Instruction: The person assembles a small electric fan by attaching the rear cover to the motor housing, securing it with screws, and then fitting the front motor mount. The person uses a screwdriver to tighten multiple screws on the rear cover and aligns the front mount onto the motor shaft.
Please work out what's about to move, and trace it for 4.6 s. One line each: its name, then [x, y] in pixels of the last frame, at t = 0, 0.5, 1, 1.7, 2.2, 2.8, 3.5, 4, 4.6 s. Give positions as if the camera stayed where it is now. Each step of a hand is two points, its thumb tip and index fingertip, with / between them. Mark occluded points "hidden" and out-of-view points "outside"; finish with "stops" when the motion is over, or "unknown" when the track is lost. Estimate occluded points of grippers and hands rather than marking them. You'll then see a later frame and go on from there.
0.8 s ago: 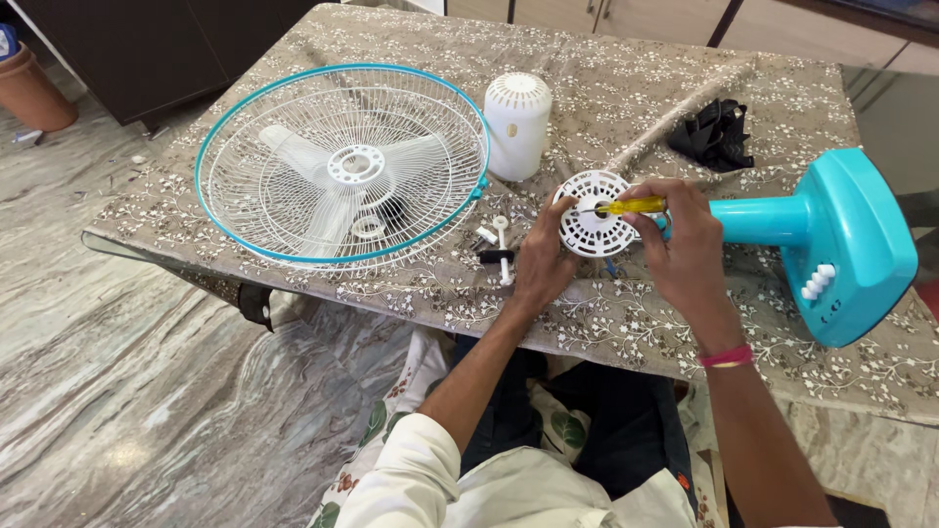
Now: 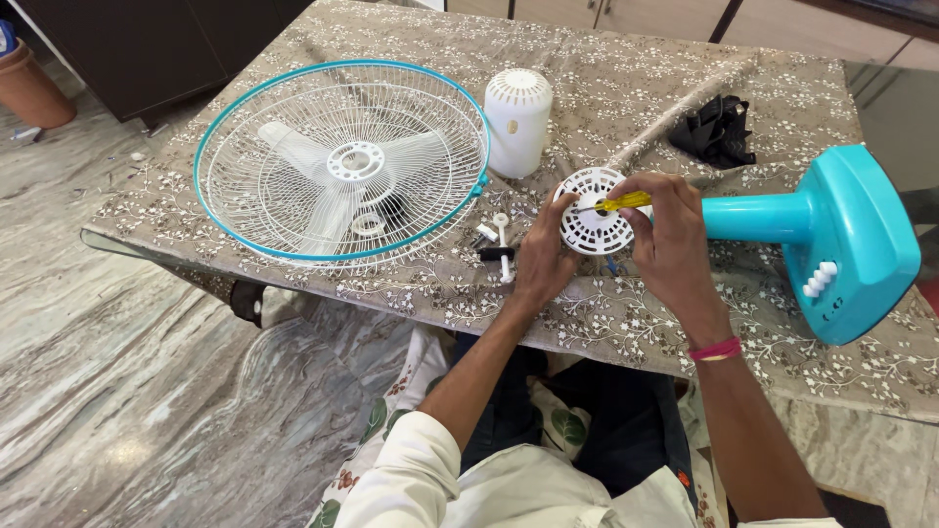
right hand: [620, 209]/[622, 190] [591, 217]/[614, 179] [602, 197]/[604, 170] [601, 207]/[595, 168] [607, 208]/[609, 170] [603, 208]/[599, 162] [604, 201]/[598, 164] [606, 216]/[602, 176] [599, 218]/[610, 171]

